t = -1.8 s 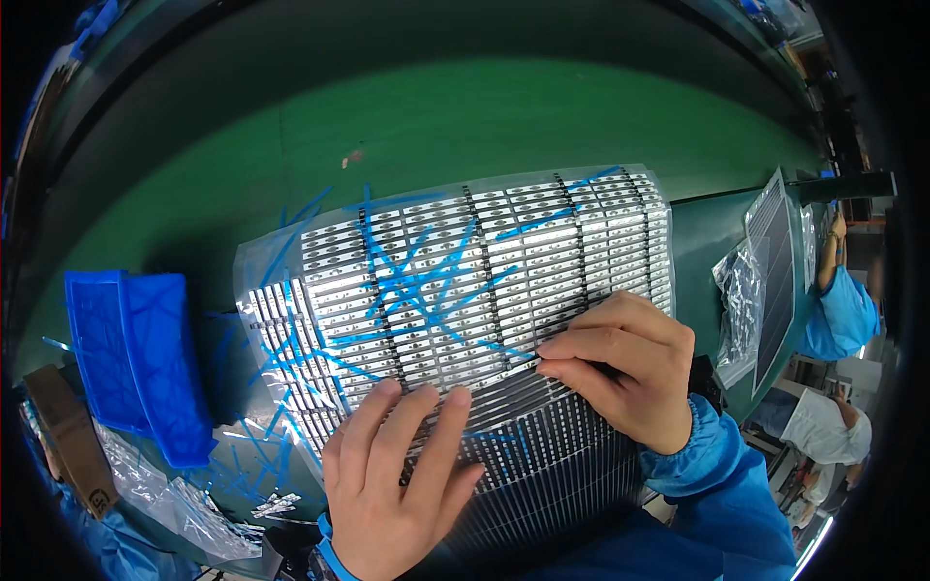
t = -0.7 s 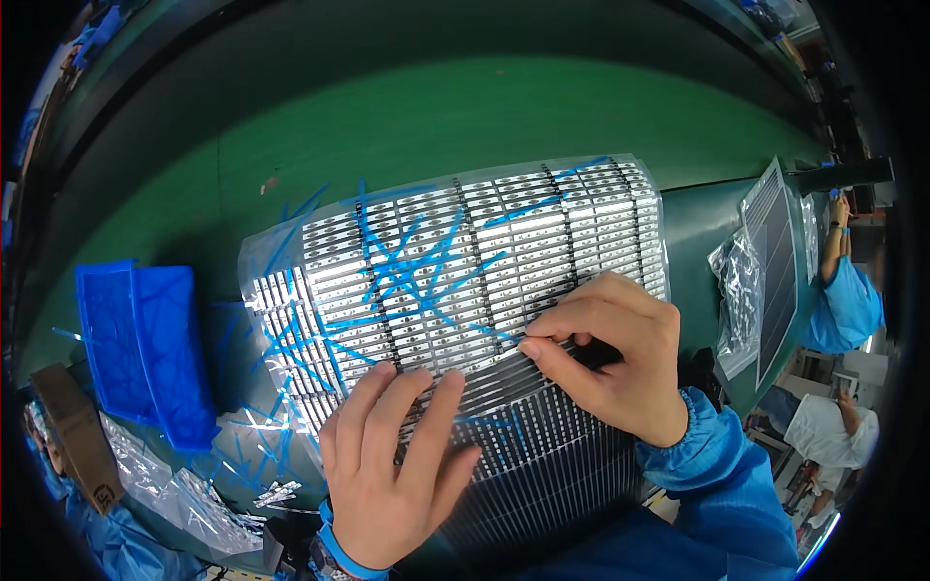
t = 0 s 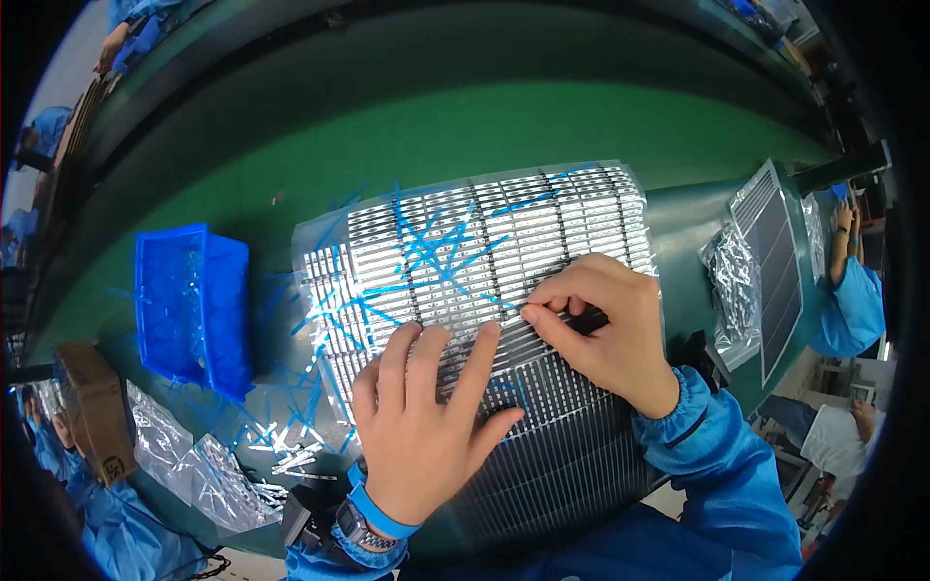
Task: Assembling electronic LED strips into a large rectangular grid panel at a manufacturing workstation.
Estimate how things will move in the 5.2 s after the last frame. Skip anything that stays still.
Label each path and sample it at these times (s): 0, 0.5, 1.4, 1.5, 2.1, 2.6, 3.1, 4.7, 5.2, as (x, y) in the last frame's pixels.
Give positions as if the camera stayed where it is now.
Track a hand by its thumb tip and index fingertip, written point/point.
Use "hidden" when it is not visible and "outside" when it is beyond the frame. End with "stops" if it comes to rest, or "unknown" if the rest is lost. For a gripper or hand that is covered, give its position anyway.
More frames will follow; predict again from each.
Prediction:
thin white LED strip: (471, 325) (497, 318) stops
thin white LED strip: hidden hidden (308, 477) (307, 474) (306, 470) (337, 484) (389, 503) (477, 429) (472, 440)
left hand: (516, 415)/(488, 337) (522, 398)/(495, 325) (319, 478)/(319, 471) (318, 479)/(316, 472) (314, 477)/(310, 471) (310, 479)/(309, 477) (382, 513)/(390, 502) (505, 434)/(491, 411) (498, 438)/(488, 436)
right hand: (533, 312)/(541, 301) (547, 296)/(551, 289) (537, 291)/(539, 284) (535, 294)/(537, 286) (549, 281)/(552, 273) (608, 244)/(585, 246) (716, 210)/(641, 182) (514, 445)/(526, 425) (528, 432)/(524, 424)

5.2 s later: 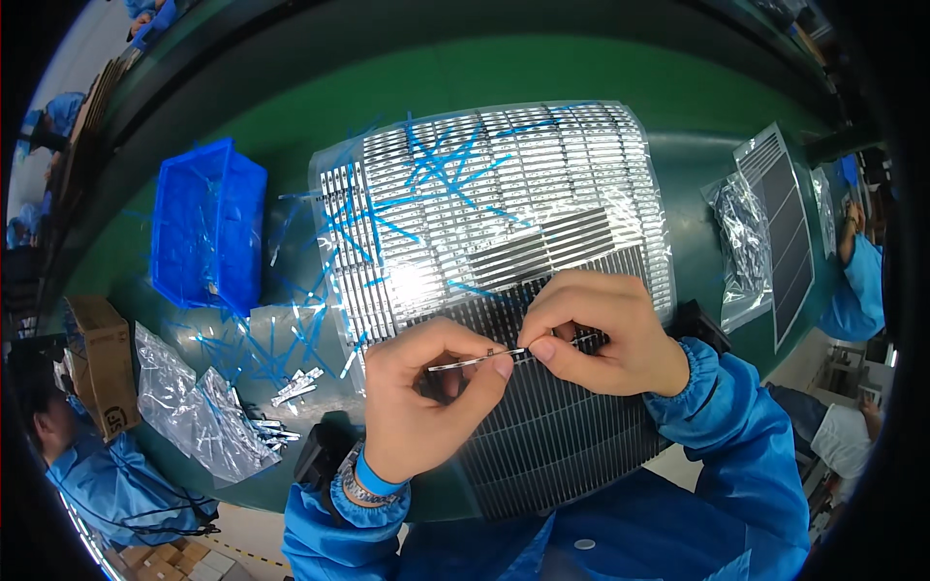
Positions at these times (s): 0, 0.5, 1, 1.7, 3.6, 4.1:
thin white LED strip: (477, 359) (477, 360) (496, 374) (501, 371) (545, 288) (514, 286)
left hand: (504, 359)/(493, 356) (505, 358)/(496, 356) (508, 387)/(512, 375) (514, 392)/(517, 372) (302, 342)/(289, 330) (159, 285)/(150, 239)
right hand: (534, 351)/(530, 341) (533, 355)/(533, 343) (543, 373)/(540, 365) (549, 360)/(545, 352) (581, 290)/(590, 276) (561, 281)/(564, 269)

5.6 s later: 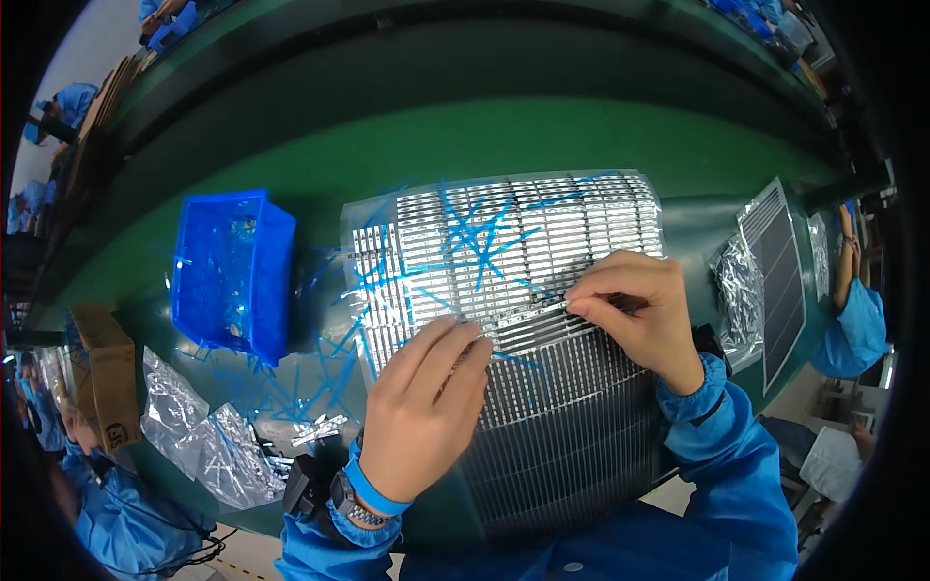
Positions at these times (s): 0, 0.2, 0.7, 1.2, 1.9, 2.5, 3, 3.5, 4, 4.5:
thin white LED strip: (526, 315) (527, 316) (523, 322) (523, 322) (522, 321) (520, 318) (520, 316) (512, 313) (516, 304) (502, 308)
left hand: (477, 378)/(487, 347) (479, 382)/(492, 343) (476, 393)/(492, 351) (476, 394)/(493, 355) (470, 391)/(495, 348) (463, 392)/(500, 335) (465, 390)/(501, 334) (480, 380)/(514, 327) (491, 371)/(520, 321) (497, 366)/(524, 316)
right hand: (575, 307)/(574, 294) (575, 313)/(573, 300) (578, 322)/(575, 306) (578, 324)/(573, 305) (578, 323)/(572, 304) (569, 321)/(567, 303) (566, 321)/(566, 305) (565, 320)/(564, 304) (568, 303)/(564, 284) (553, 298)/(567, 281)

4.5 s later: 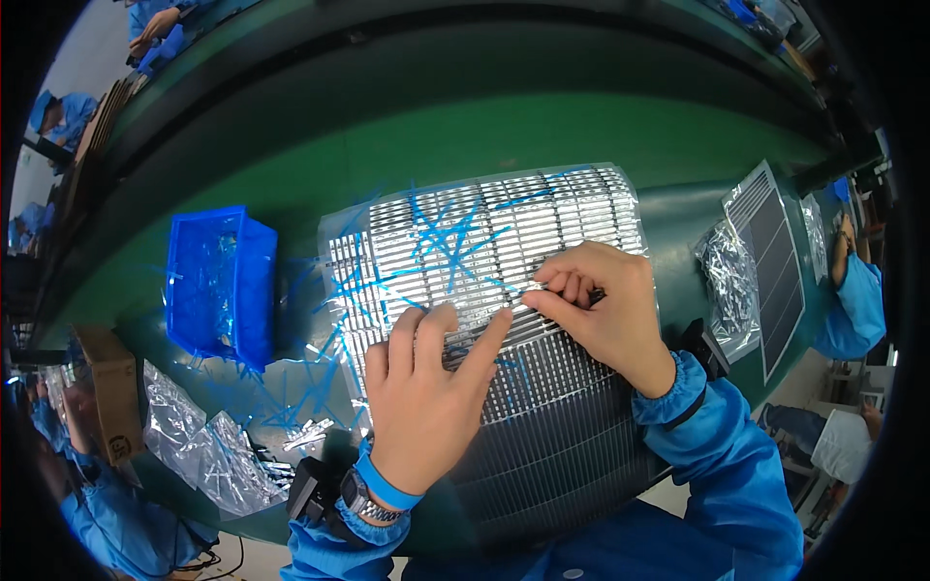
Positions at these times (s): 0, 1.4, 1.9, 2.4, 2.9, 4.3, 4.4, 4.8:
thin white LED strip: (477, 311) (503, 322) stops
thin white LED strip: hidden hidden hidden hidden (312, 419) (447, 418) (464, 381) (482, 371)
left hand: (478, 369)/(500, 318) (470, 399)/(475, 361) (484, 390)/(493, 341) (411, 458)/(410, 441) (296, 433)/(291, 435) (431, 425)/(443, 422) (467, 392)/(474, 387) (483, 370)/(489, 370)
right hand: (530, 298)/(543, 280) (568, 285)/(559, 269) (584, 274)/(581, 260) (567, 257)/(562, 240) (552, 267)/(547, 249) (537, 306)/(533, 283) (531, 330)/(526, 295) (523, 376)/(524, 354)

